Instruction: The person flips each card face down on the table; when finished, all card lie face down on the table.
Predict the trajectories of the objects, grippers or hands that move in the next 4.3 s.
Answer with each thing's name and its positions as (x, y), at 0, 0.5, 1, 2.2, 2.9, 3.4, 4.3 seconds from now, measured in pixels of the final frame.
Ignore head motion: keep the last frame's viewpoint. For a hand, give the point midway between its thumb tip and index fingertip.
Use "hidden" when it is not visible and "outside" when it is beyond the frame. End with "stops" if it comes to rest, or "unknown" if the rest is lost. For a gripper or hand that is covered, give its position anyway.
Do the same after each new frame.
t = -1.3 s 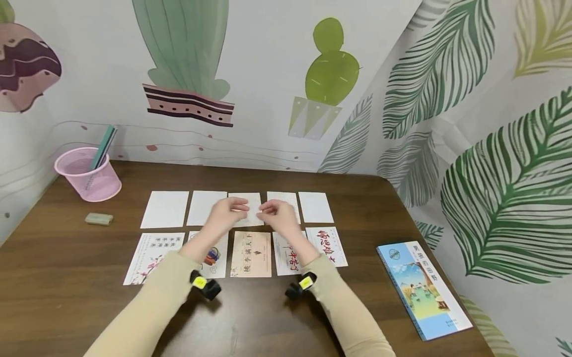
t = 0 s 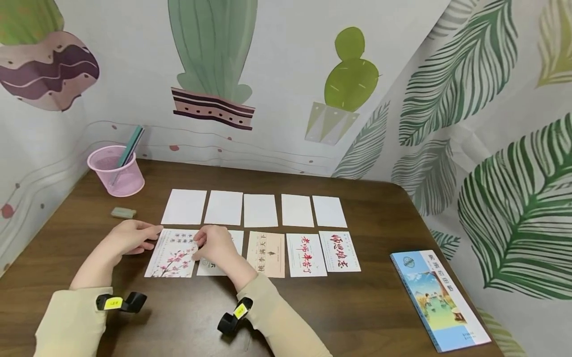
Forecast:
card with pink blossom front: (173, 253) (174, 253) (173, 252) (175, 229) (184, 220) (190, 221) (175, 242)
left hand: (156, 229) (156, 230) (158, 231) (166, 224) (177, 212) (184, 214) (163, 228)
right hand: (192, 250) (191, 254) (190, 255) (181, 238) (179, 217) (194, 218) (190, 239)

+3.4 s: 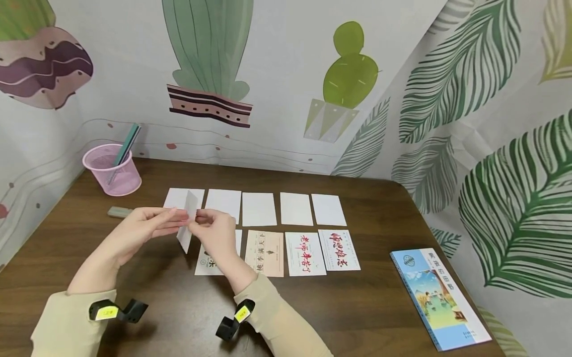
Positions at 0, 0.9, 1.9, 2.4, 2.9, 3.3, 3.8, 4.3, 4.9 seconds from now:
card with pink blossom front: (187, 221) (172, 242) (170, 249) stops
left hand: (181, 214) (160, 228) (155, 238) (155, 237) (185, 230) (208, 226) stops
right hand: (191, 218) (187, 238) (193, 243) (190, 247) (205, 234) (237, 229) (225, 235) (225, 245) (225, 246)

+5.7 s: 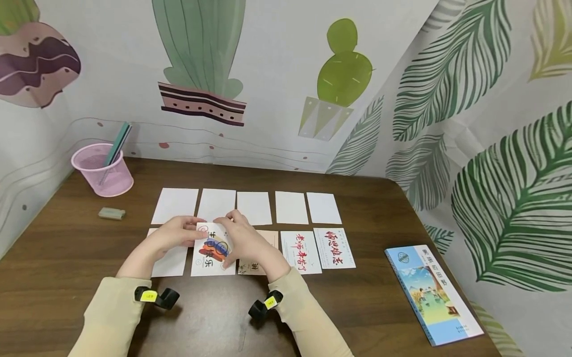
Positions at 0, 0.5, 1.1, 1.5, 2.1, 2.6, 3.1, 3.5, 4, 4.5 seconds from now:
card with red and blue cartoon front: (214, 249) (218, 240) (207, 215) (212, 214) (219, 220) (218, 225) (215, 239) (214, 248) stops
left hand: (207, 230) (209, 235) (195, 213) (207, 214) (222, 223) (197, 210) (198, 228) (200, 236) stops
right hand: (218, 245) (222, 232) (212, 217) (209, 211) (220, 215) (232, 217) (228, 230) (233, 234) stops

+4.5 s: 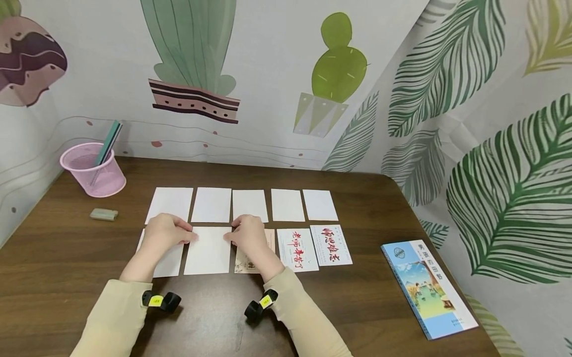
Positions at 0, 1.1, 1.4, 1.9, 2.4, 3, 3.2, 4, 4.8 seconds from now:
card with tan front: (255, 252) (256, 251) (256, 250) (256, 250) (256, 248) (256, 247) (256, 245) (256, 225) (265, 224)
left hand: (194, 236) (248, 240) (249, 242) (248, 242) (242, 234) (246, 236) (246, 233) (253, 221) (267, 230)
right hand: (229, 232) (271, 243) (269, 245) (268, 245) (268, 244) (269, 242) (270, 238) (256, 218) (273, 218)

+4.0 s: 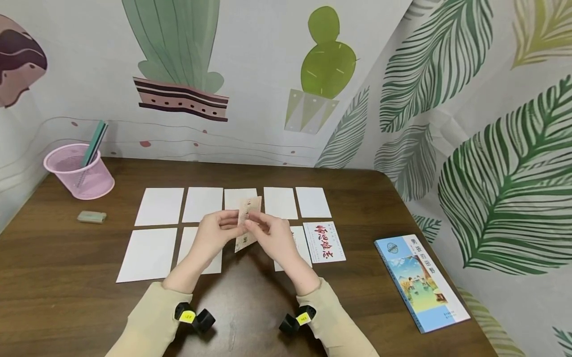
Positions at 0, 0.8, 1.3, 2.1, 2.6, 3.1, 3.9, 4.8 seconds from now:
card with tan front: (248, 224) (256, 222) (256, 233) (247, 244) stops
left hand: (245, 220) (258, 228) (235, 219) (231, 230) (229, 236) (229, 235) (255, 239) (284, 242)
right hand: (248, 217) (264, 216) (269, 226) (263, 236) (262, 238) (262, 240) (287, 228) (297, 237)

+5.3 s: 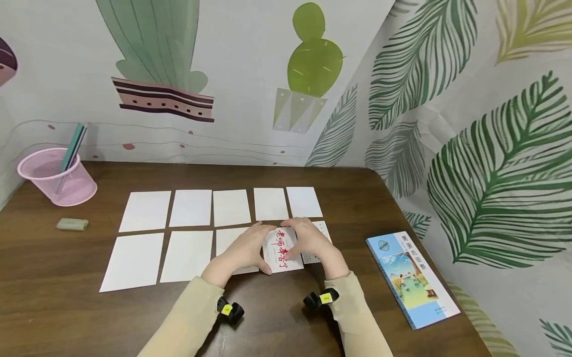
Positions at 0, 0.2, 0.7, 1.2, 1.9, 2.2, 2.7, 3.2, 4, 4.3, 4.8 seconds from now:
white card with red calligraphy: (282, 249) (282, 249) (284, 251) (283, 250) (283, 250) (282, 246) (273, 221) (275, 217) (282, 219) (284, 224) (280, 233)
left hand: (275, 250) (274, 250) (275, 251) (273, 231) (266, 236) (271, 239) (262, 221) (269, 215) (281, 221) (265, 215) (263, 223)
right hand: (284, 242) (283, 242) (283, 245) (283, 244) (282, 244) (283, 240) (284, 217) (273, 212) (288, 212) (295, 216) (291, 225)

